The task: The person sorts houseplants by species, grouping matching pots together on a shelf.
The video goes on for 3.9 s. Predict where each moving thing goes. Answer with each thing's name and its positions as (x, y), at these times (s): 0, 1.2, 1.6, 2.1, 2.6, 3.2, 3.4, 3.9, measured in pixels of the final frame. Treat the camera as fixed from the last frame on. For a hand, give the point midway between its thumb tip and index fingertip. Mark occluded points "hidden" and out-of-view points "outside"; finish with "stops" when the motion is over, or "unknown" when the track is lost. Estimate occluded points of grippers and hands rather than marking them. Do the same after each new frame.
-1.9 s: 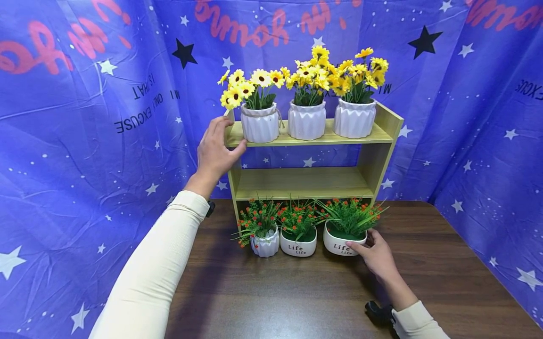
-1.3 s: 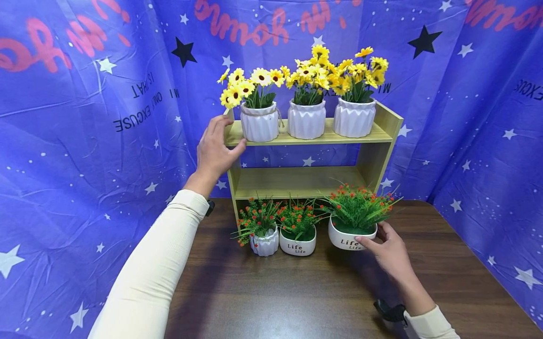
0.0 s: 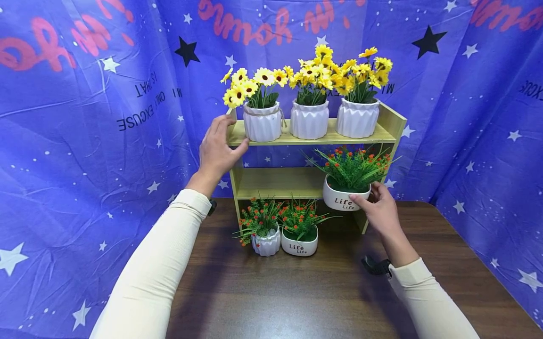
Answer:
wide white oval Life pot with orange flowers: (347, 189) (343, 177) stops
right hand: (362, 187) (356, 173) (355, 170) (365, 193) (350, 216) (332, 230) (325, 232) (312, 238)

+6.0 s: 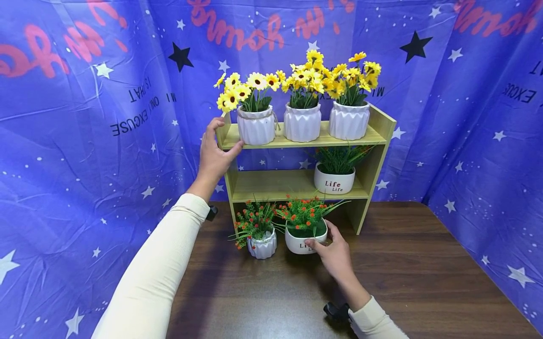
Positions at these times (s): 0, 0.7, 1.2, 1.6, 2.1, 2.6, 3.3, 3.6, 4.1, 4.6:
white oval Life pot with orange flowers: (305, 232) (306, 211) (298, 196) (294, 190) (292, 181) (291, 178) (293, 175) stops
right hand: (315, 231) (318, 211) (309, 195) (303, 187) (301, 179) (298, 174) (301, 172) (304, 174) (305, 201) (285, 228)

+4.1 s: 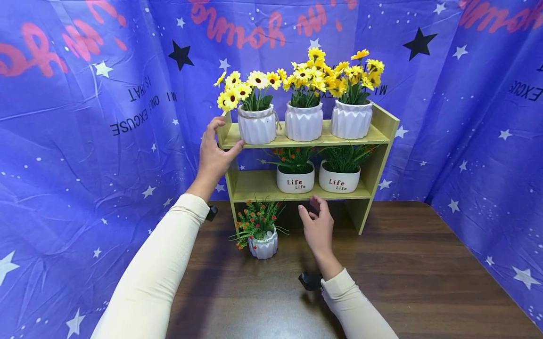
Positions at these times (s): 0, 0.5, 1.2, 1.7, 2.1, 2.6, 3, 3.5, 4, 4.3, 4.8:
white ribbed round pot with orange flowers: (262, 239) (262, 239) (262, 238) (262, 238) (263, 237) (263, 235) (262, 229) (262, 210) (260, 192) (258, 188) (257, 181)
right hand: (306, 201) (286, 228) (266, 238) (264, 238) (265, 236) (266, 235) (265, 229) (265, 211) (264, 192) (262, 186) (259, 178)

